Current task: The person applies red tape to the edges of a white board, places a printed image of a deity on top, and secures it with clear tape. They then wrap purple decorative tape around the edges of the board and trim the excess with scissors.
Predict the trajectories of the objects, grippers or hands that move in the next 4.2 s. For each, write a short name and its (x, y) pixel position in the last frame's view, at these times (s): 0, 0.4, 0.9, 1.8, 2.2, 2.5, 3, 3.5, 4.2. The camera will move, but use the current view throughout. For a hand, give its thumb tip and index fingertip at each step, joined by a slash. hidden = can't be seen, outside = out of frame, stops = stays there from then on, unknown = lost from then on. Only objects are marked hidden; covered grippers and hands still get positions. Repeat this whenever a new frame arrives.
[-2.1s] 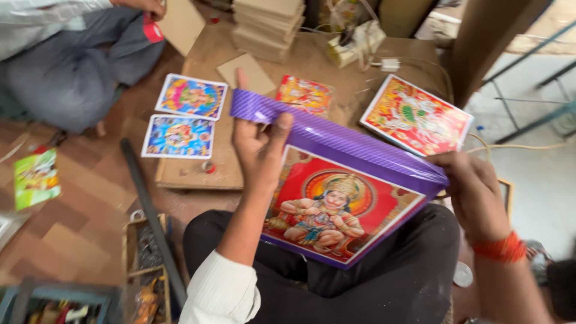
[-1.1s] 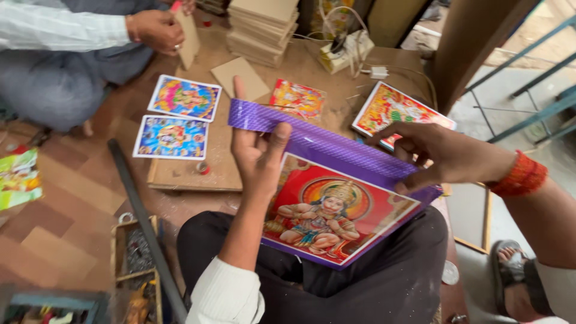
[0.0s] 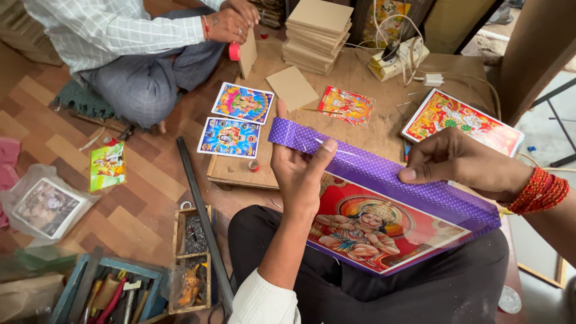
purple-bordered Hanuman picture board: (383, 216) (378, 221) (377, 225) (359, 220) (373, 220) (381, 221) (352, 218) (366, 212) (337, 201)
purple polka-dot tape roll: (284, 132) (279, 137) (274, 141) (275, 141) (273, 139) (278, 137) (283, 142) (277, 138) (250, 147)
left hand: (333, 142)/(283, 102) (331, 153)/(276, 107) (327, 156)/(270, 112) (325, 155)/(272, 113) (323, 157)/(271, 111) (325, 156)/(276, 111) (303, 145)/(280, 118) (319, 153)/(281, 117) (287, 182)/(246, 121)
right hand: (406, 176)/(413, 186) (401, 187)/(403, 196) (395, 190)/(394, 198) (347, 206)/(342, 157) (441, 230)/(428, 184) (490, 238)/(495, 226) (367, 187)/(362, 169) (403, 200)/(397, 172) (499, 197)/(501, 187)

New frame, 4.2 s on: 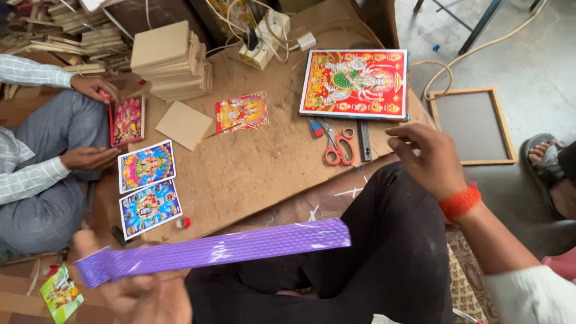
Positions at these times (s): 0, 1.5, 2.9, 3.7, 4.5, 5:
purple-bordered Hanuman picture board: (236, 247) (282, 225) (286, 231) (286, 232) (285, 233) (282, 226)
purple polka-dot tape roll: (95, 267) (198, 270) (201, 276) (202, 277) (203, 276) (199, 267)
red and blue utility knife: (316, 127) (339, 123) (324, 271) (310, 268) (287, 283) (369, 321)
left hand: (152, 279)/(91, 233) (238, 263)/(190, 246) (245, 271)/(194, 251) (244, 272)/(195, 251) (244, 272)/(197, 250) (238, 263)/(194, 240)
right hand: (392, 144)/(390, 134) (363, 137)/(349, 120) (334, 273)/(324, 247) (323, 264)/(312, 242) (310, 270)/(297, 253) outside/(381, 310)

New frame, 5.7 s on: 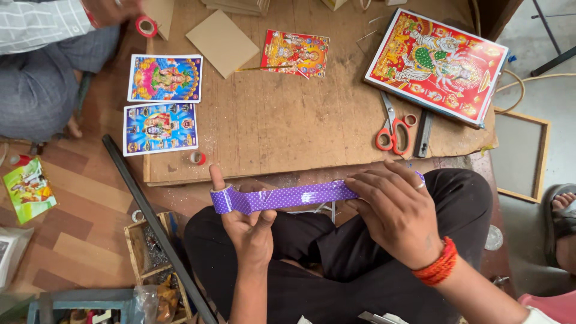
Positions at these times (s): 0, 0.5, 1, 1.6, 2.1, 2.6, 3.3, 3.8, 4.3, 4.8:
purple-bordered Hanuman picture board: (331, 193) (332, 197) (333, 199) (323, 201) (347, 205) (345, 204) (325, 214) (353, 216) (331, 213) (332, 214)
purple polka-dot tape roll: (223, 199) (221, 206) (221, 210) (229, 216) (237, 218) (236, 215) (237, 229) stops
left hand: (272, 213)/(215, 170) (274, 215)/(211, 176) (274, 219)/(215, 179) (281, 215)/(213, 189) (287, 215)/(220, 194) (286, 216)/(220, 188) (290, 233)/(223, 199) stops
right hand: (350, 200)/(348, 178) (388, 204)/(378, 179) (402, 202)/(407, 179) (341, 215)/(319, 187) (295, 224)/(267, 197) (273, 229)/(256, 204) (342, 232)/(333, 207) (282, 251)/(271, 216) (353, 227)/(351, 207) (351, 234)/(358, 201)

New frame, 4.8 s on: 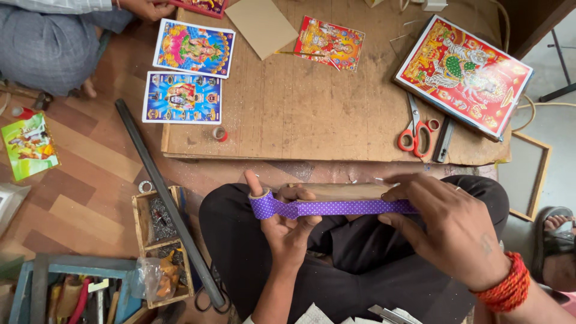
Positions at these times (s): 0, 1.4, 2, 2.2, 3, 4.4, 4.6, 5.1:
purple-bordered Hanuman picture board: (364, 200) (364, 196) (386, 193) (368, 180) (374, 178) (362, 202) (361, 209) (362, 213)
purple polka-dot tape roll: (262, 204) (263, 194) (349, 103) (206, 81) (243, 93) (195, 138) (170, 162) (159, 176)
left hand: (318, 217)/(250, 174) (320, 206)/(256, 161) (390, 156)/(349, 106) (208, 80)/(227, 73) (269, 109)/(243, 66) (254, 170)/(189, 91) (240, 188)/(159, 114) (234, 196)/(139, 132)
right hand: (382, 221)/(394, 190) (382, 215)/(382, 184) (434, 192)/(443, 168) (443, 181)/(449, 170) (439, 176)/(442, 166) (517, 165)/(476, 141) (511, 185)/(465, 160) (519, 224)/(485, 185)

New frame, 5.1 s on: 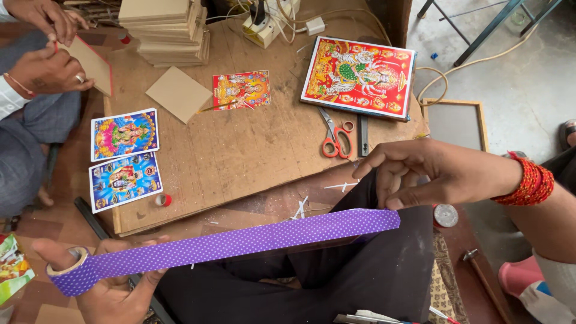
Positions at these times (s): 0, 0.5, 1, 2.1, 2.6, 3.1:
purple-bordered Hanuman picture board: (261, 241) (262, 234) (258, 233) (296, 209) (295, 204) (268, 221)
purple polka-dot tape roll: (72, 273) (78, 265) (75, 255) (141, 206) (148, 202) (134, 207)
left hand: (163, 261)/(39, 243) (161, 257)/(61, 226) (157, 254)/(53, 225) (163, 203)/(136, 178) (170, 199)/(141, 179) (160, 196)/(123, 180)
right hand: (392, 204)/(357, 180) (391, 195)/(396, 161) (382, 185)/(389, 152) (389, 171)/(384, 164) (396, 158)/(387, 161) (371, 163)/(362, 150)

